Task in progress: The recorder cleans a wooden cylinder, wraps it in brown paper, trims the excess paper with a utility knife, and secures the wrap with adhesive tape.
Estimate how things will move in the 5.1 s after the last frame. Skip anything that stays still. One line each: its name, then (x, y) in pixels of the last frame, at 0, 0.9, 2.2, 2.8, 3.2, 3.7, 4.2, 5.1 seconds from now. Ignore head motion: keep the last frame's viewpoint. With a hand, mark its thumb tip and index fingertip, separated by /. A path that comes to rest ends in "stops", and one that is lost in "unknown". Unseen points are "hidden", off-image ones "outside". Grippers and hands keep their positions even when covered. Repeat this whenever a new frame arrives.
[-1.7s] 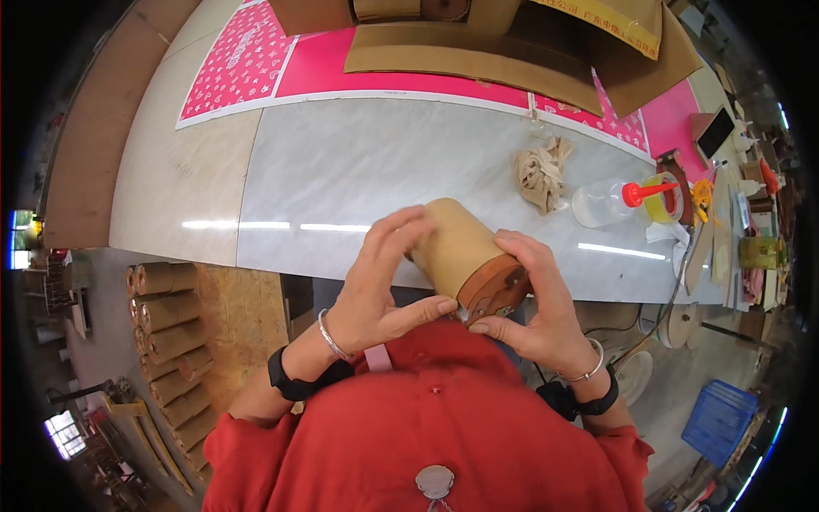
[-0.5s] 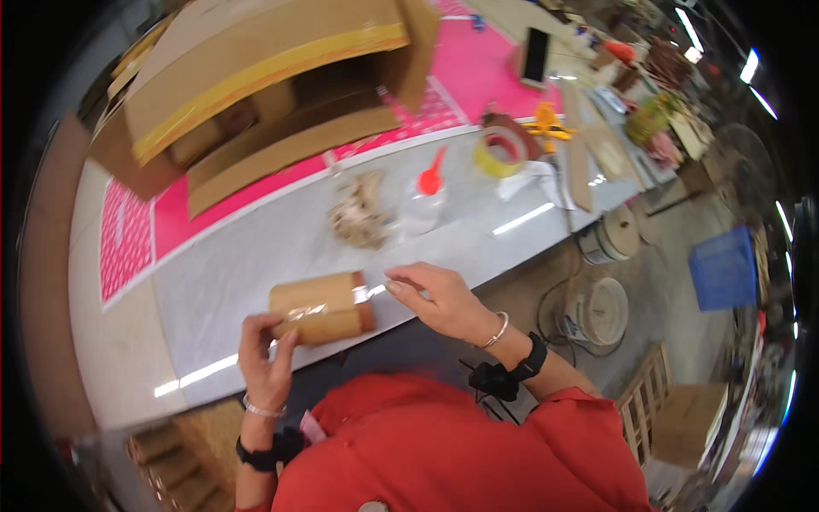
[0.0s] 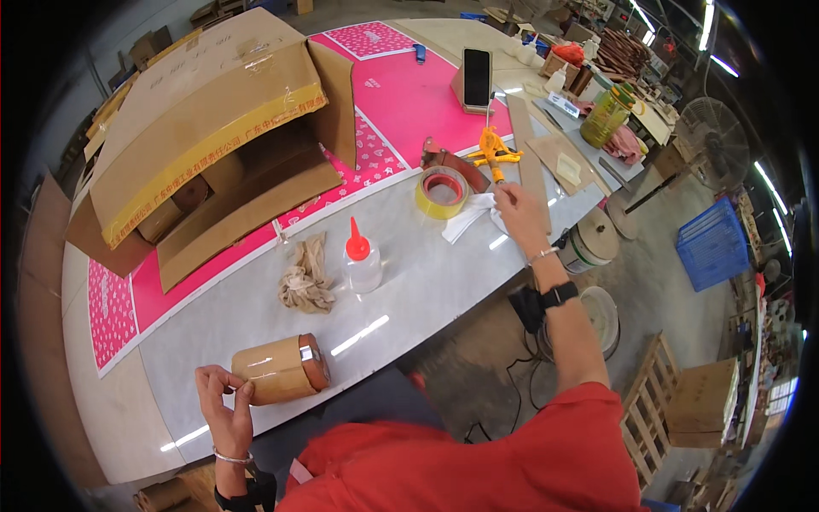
reddish-brown wooden cylinder: (311, 362) (305, 372) (321, 366) (314, 379) (312, 382) (311, 380) (287, 358) (288, 350)
brown corrugated paper wrap: (271, 370) (262, 371) (281, 369) (277, 375) (276, 376) (276, 371) (275, 342) (274, 334)
yellow utility knife: hidden hidden (576, 140) (291, 340) (297, 338) (330, 332) (497, 207) (499, 177)
left hand: (247, 388)/(235, 389) (232, 377)/(227, 384) (262, 390)/(243, 383) (266, 385)/(248, 382) (266, 385)/(248, 383) (262, 386)/(247, 387) (264, 378)/(251, 382) (272, 381)/(257, 370)
right hand: (499, 191)/(497, 193) (520, 189)/(518, 190) (568, 147)/(572, 143) (291, 344)/(267, 333) (294, 343)/(270, 332) (332, 335)/(298, 329) (493, 211)/(477, 194) (492, 194)/(491, 179)

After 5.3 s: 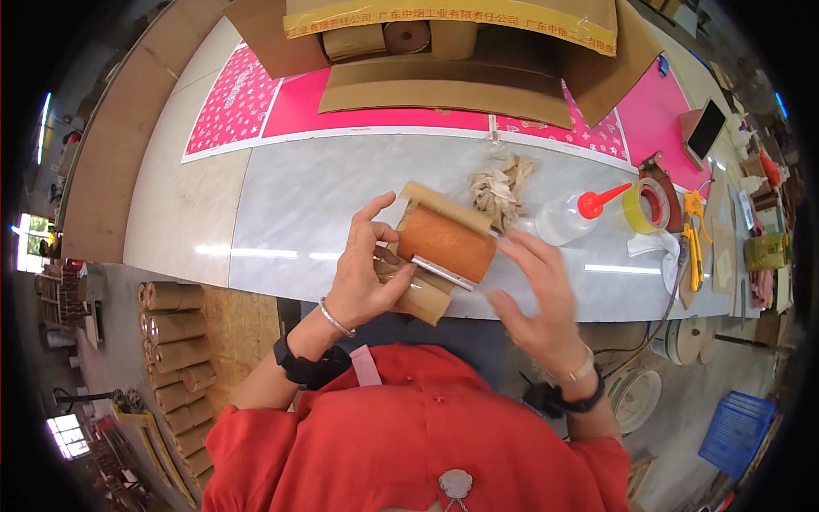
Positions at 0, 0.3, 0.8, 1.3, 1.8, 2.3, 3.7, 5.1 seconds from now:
reddish-brown wooden cylinder: (445, 246) (448, 251) (449, 273) (432, 260) (420, 259) (420, 247) (424, 221) hidden
brown corrugated paper wrap: (442, 212) (434, 209) (427, 227) (428, 214) (420, 207) (422, 212) (427, 243) (433, 250)
left hand: (405, 265)/(395, 237) (415, 297)/(401, 252) (416, 325)/(408, 274) (403, 331)/(411, 318) (397, 308)/(393, 295) (399, 278)/(385, 266) (408, 239)/(394, 211) (413, 278)/(419, 234)
right hand: (496, 288)/(506, 246) (476, 230)/(489, 197) (460, 306)/(474, 242) (432, 296)/(449, 229) (428, 288)/(436, 228) (444, 296)/(446, 242) (440, 191)/(441, 188) (447, 263)/(471, 216)

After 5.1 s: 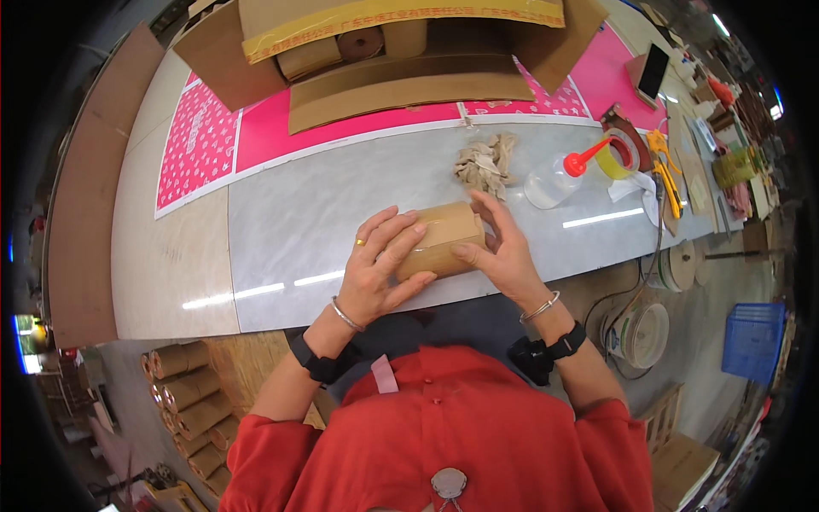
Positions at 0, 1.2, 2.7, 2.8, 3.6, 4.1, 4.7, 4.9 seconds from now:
brown corrugated paper wrap: (440, 239) (353, 270) (402, 241) (411, 240) (411, 253) (404, 256) stops
red tape dispenser with yellowish tape roll: (621, 148) (621, 148) (621, 148) (621, 148) (621, 148) (607, 151) (650, 149) (667, 172)
white cloth: (636, 189) (636, 189) (636, 189) (636, 189) (636, 189) (636, 189) (645, 201) (646, 218)
left hand: (428, 271)/(426, 227) (384, 288)/(352, 260) (403, 270)/(377, 235) (409, 269)/(388, 234) (403, 280)/(394, 248) (398, 288)/(385, 256) stops
right hand: (456, 248)/(465, 199) (349, 288)/(325, 235) (413, 227)/(412, 184) (420, 226)/(418, 188) (608, 197)/(606, 191) (616, 152)/(627, 136) (654, 148)/(660, 142) (669, 173)/(671, 159)

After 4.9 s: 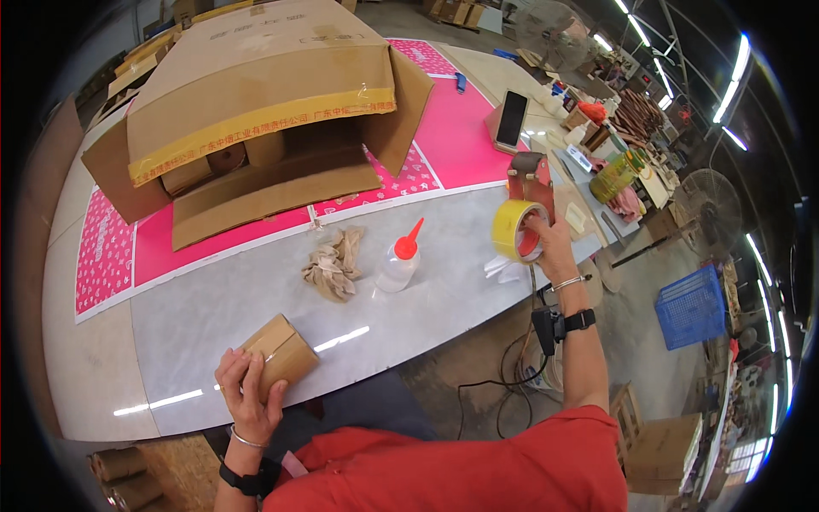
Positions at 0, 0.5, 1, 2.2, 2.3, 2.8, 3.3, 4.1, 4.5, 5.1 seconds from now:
brown corrugated paper wrap: (275, 355) (277, 354) (280, 355) (283, 360) (276, 364) (274, 351) (272, 338) (276, 342) (272, 336) (273, 334)
red tape dispenser with yellowish tape roll: (525, 216) (533, 207) (540, 209) (291, 242) (272, 265) (336, 295) (486, 259) (382, 291) (320, 300) (315, 310)
white cloth: (507, 269) (497, 260) (489, 247) (267, 353) (259, 358) (244, 348) (416, 255) (496, 266) stops
left hand: (278, 380)/(259, 355) (273, 375)/(257, 350) (280, 379)/(268, 357) (297, 358)/(258, 328) (299, 356)/(264, 325) (280, 340)/(272, 322) (267, 338)/(254, 324) (273, 341)/(258, 330) (297, 351)/(270, 331) (278, 345)/(270, 339)
right hand: (526, 217)/(528, 202) (535, 213)/(537, 193) (541, 213)/(542, 203) (293, 249)/(284, 238) (265, 268)/(261, 255) (326, 295)/(298, 278) (473, 257)/(463, 246) (382, 289)/(381, 276) (317, 300)/(318, 285) (318, 314)/(320, 296)

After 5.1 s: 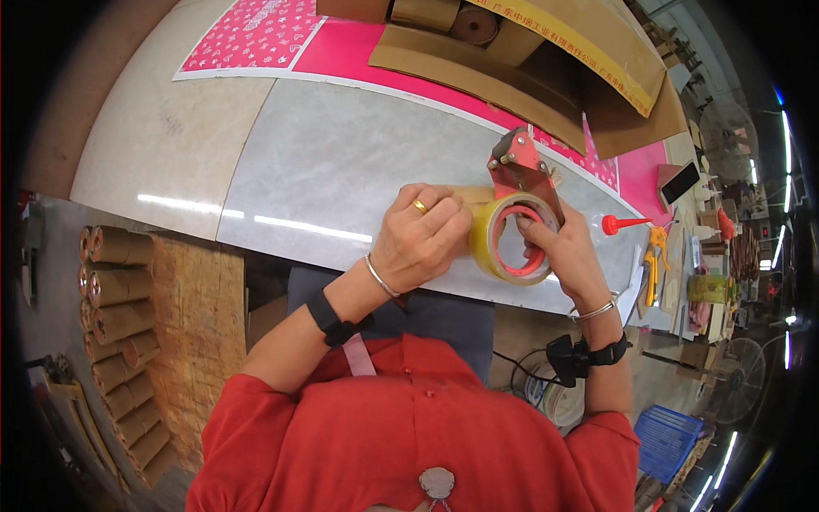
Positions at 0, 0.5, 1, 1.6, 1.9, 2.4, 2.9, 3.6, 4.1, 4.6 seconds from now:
red tape dispenser with yellowish tape roll: (517, 215) (551, 313) (559, 274) (547, 260) (540, 261) (536, 271) (552, 311) (552, 304) (569, 323) (612, 336)
left hand: (457, 221)/(465, 212) (444, 190)/(449, 184) (477, 238)/(463, 194) (484, 273)/(476, 204) (485, 261)/(475, 202) (466, 231)/(474, 220) (465, 222)/(477, 211) (476, 217)/(471, 210) (473, 203)/(464, 198) (473, 257)/(468, 209)
right hand: (522, 222)/(521, 206) (559, 309)/(552, 268) (568, 277)/(561, 268) (554, 263)/(548, 244) (546, 263)/(539, 244) (543, 277)/(536, 254) (560, 315)/(548, 295) (566, 299)/(559, 296) (584, 321)/(571, 300) (623, 344)/(613, 286)

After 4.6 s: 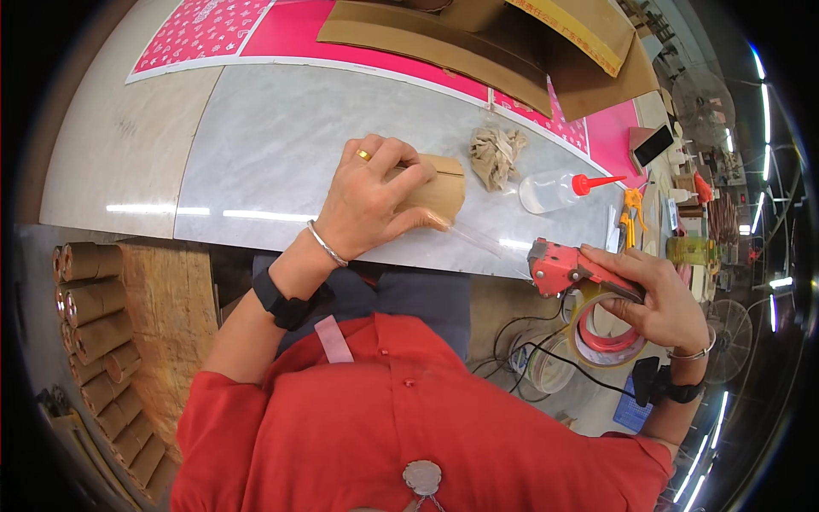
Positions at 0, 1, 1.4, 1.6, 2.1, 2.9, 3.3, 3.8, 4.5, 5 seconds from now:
brown corrugated paper wrap: (429, 191) (430, 196) (429, 200) (415, 192) (420, 185) (416, 185) (419, 185) (417, 183) (410, 172) (408, 170)
red tape dispenser with yellowish tape roll: (594, 302) (671, 219) (533, 198) (471, 190) (492, 178) (501, 251) (501, 256) (496, 266) (462, 264) (459, 268)
left hand: (436, 226)/(427, 175) (436, 246)/(433, 162) (418, 219)/(425, 175) (409, 212)/(421, 175) (411, 234)/(416, 189) (417, 231)/(416, 191) (418, 232)/(412, 192) (411, 232)/(408, 162) (401, 209)/(399, 143) (393, 214)/(393, 136)
right hand: (607, 311)/(591, 249) (687, 223)/(669, 163) (554, 188)/(541, 168) (490, 188)/(480, 172) (504, 176)/(502, 153) (515, 259)/(530, 199) (516, 275)/(529, 207) (509, 280)/(522, 216) (468, 299)/(497, 235) (478, 304)/(479, 239)

